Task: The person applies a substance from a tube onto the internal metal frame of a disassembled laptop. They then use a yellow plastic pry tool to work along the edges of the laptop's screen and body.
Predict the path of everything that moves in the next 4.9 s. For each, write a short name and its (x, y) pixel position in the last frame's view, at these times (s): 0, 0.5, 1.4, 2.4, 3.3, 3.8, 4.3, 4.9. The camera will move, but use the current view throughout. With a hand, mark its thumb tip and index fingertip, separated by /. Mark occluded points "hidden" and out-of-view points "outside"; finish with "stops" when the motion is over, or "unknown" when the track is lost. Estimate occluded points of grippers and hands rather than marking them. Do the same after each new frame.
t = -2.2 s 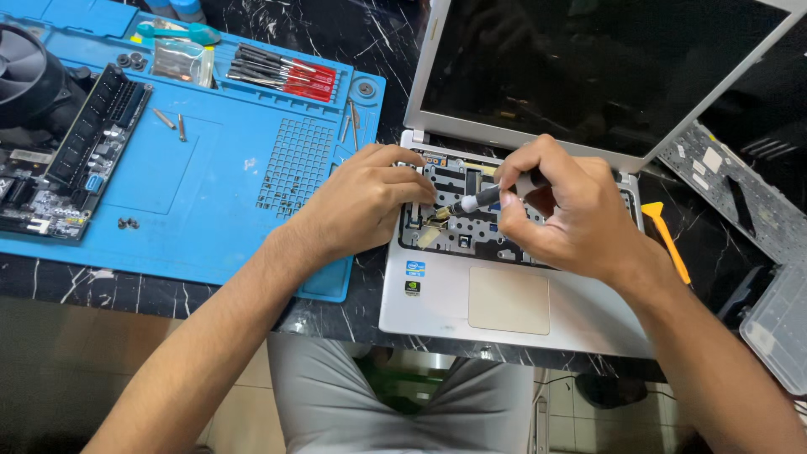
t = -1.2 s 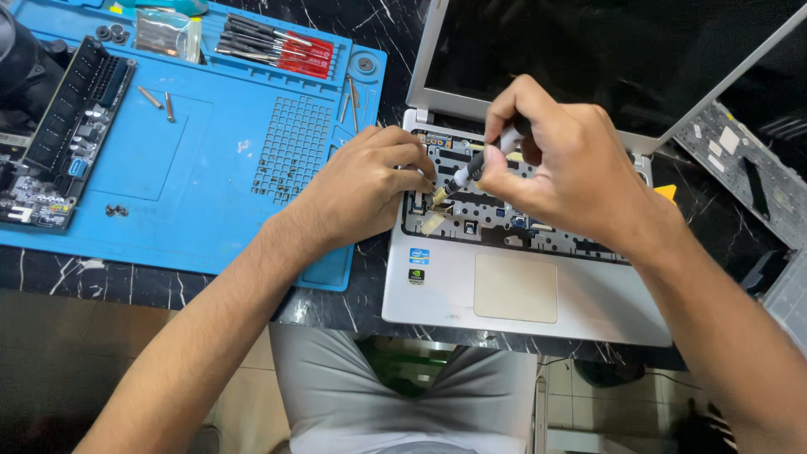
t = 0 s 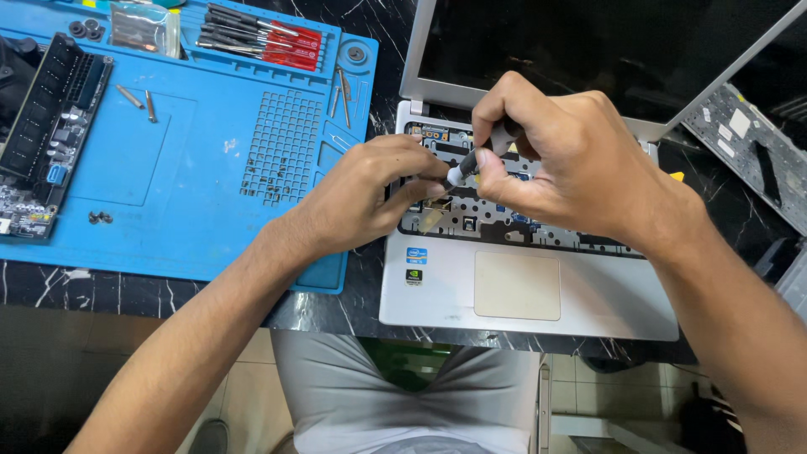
black and white precision screwdriver: (474, 159) (472, 156) (475, 154) (471, 144) (461, 150) (463, 156) (462, 153) (461, 150)
left hand: (444, 185)/(443, 183) (437, 178)/(438, 182) (402, 217)/(410, 160) (382, 226)/(408, 163) (452, 170)/(446, 90) (482, 166)/(455, 180) (489, 166)/(464, 167) (475, 166)/(431, 167)
right hand: (485, 155)/(487, 133) (479, 160)/(462, 137) (457, 172)/(465, 139) (455, 166)/(457, 115) (458, 112)/(442, 85) (478, 114)/(460, 81) (486, 128)/(460, 79) (483, 119)/(468, 80)

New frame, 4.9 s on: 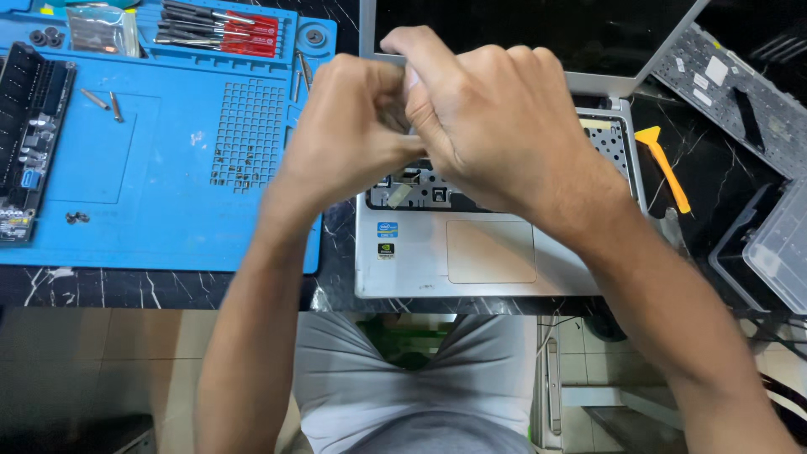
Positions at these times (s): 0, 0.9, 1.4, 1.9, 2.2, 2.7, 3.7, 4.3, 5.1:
black and white precision screwdriver: (406, 116) (397, 123) (453, 137) (601, 119) (623, 152) (620, 165) (609, 171) (485, 165) (477, 176)
left hand: (426, 133)/(378, 136) (427, 147)/(414, 116) (386, 158)/(393, 145) (453, 171)/(445, 139) (506, 176)/(502, 163) (518, 168)/(520, 170) (495, 181)/(500, 176) (398, 172)/(396, 161) (373, 184)/(367, 175)
right hand: (418, 81)/(403, 45) (408, 94)/(389, 38) (426, 152)/(441, 114) (630, 101)/(639, 112) (670, 140)/(664, 143) (661, 144)/(668, 163) (653, 141)/(660, 169) (513, 146)/(532, 160) (508, 160)/(511, 171)

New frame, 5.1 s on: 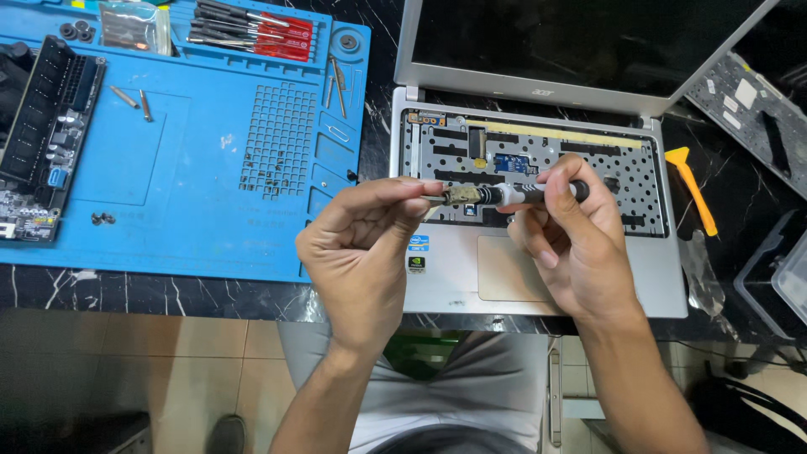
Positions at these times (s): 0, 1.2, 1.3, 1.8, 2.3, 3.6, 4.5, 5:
black and white precision screwdriver: (517, 193) (497, 147) (496, 146) (491, 148) (495, 150) (465, 147) (476, 149) (480, 151)
left hand: (422, 200)/(416, 191) (378, 231)/(420, 154) (377, 233)/(421, 155) (377, 235)/(421, 155) (393, 208)/(416, 157) (385, 208)/(412, 158) stops
right hand: (553, 179)/(552, 190) (487, 130)/(529, 116) (486, 127)/(527, 113) (482, 129)/(519, 117) (488, 133)/(526, 120) (450, 129)/(474, 109) (526, 187)/(479, 127) (474, 163)/(494, 126)

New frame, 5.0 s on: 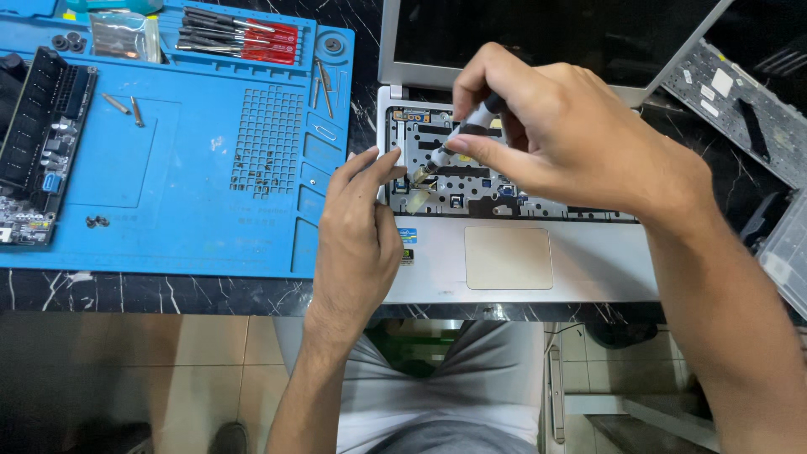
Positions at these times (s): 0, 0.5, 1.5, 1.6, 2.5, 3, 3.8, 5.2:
black and white precision screwdriver: (456, 140) (554, 151) (651, 207) (656, 209) (663, 147) (612, 187) (590, 193) (563, 178)
left hand: (370, 205)/(393, 151) (439, 197)/(427, 170) (575, 201)/(577, 208) (573, 202)/(583, 204) (537, 141)/(548, 148) (543, 164)/(537, 157) (465, 197)/(482, 192) (442, 214)/(498, 205)
right hand: (452, 151)/(469, 115) (581, 134)/(613, 118) (678, 201)/(701, 196) (681, 204)/(703, 194) (681, 137)/(710, 133) (622, 178)/(653, 166) (585, 196)/(618, 178) (549, 171)/(569, 156)

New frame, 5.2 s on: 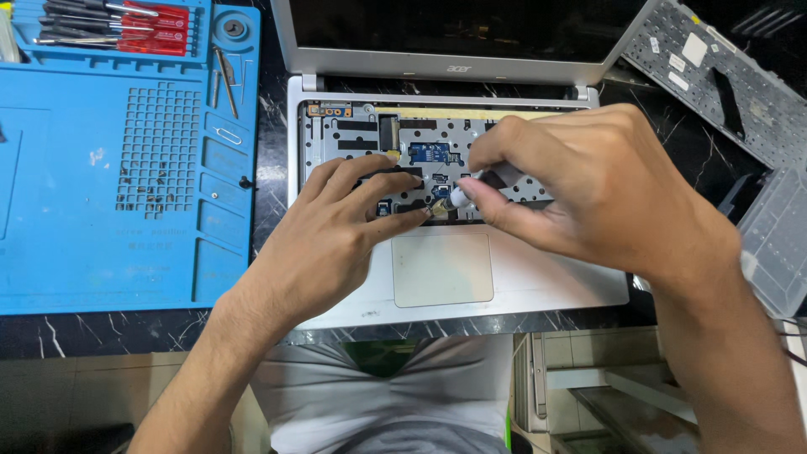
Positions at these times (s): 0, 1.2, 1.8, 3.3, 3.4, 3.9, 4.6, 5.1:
left hand: (364, 223)/(425, 210) (349, 225)/(412, 196) (348, 223)/(408, 195) (269, 244)/(309, 177) (264, 251)/(309, 181) (266, 233)/(279, 161) (336, 248)/(358, 213) (336, 249)/(358, 217)
right hand: (464, 178)/(483, 160) (507, 211)/(472, 179) (512, 225)/(482, 176) (481, 195)/(487, 173) (507, 187)/(487, 157) (484, 171)/(474, 158) (522, 220)/(487, 148) (502, 194)/(489, 159)

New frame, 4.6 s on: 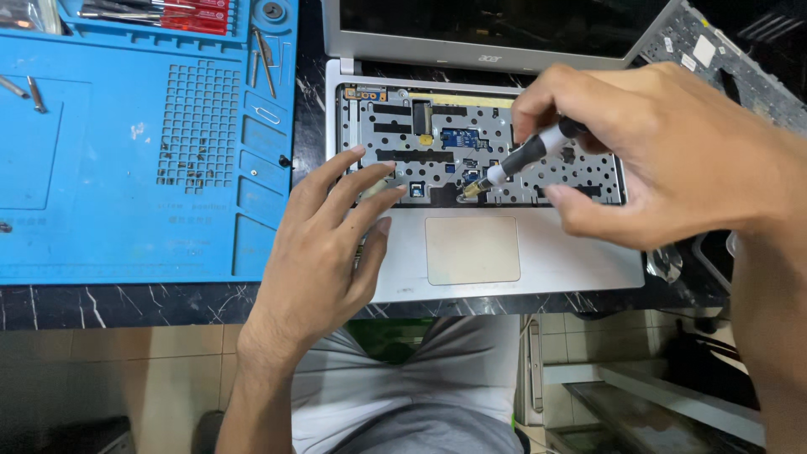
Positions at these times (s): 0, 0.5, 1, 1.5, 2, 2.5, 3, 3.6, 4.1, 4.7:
black and white precision screwdriver: (525, 154) (530, 165) (634, 149) (671, 193) (696, 206) (688, 209) (721, 165) (693, 81) (749, 82) (742, 126)
left hand: (380, 222)/(403, 188) (381, 222)/(403, 192) (433, 227)/(437, 193) (547, 205)/(550, 184) (607, 192)/(627, 193) (654, 189)/(660, 197) (679, 143)/(716, 142) (616, 90)/(619, 80) (581, 186)/(566, 123) (594, 224)/(560, 142)
right hand: (562, 196)/(531, 127) (544, 171)/(532, 138) (648, 139)/(683, 112) (727, 174)/(736, 180) (733, 189)/(725, 222) (721, 188)/(706, 211) (772, 143)/(762, 182) (729, 53)/(731, 72) (766, 65)/(806, 70) (750, 104)/(769, 128)

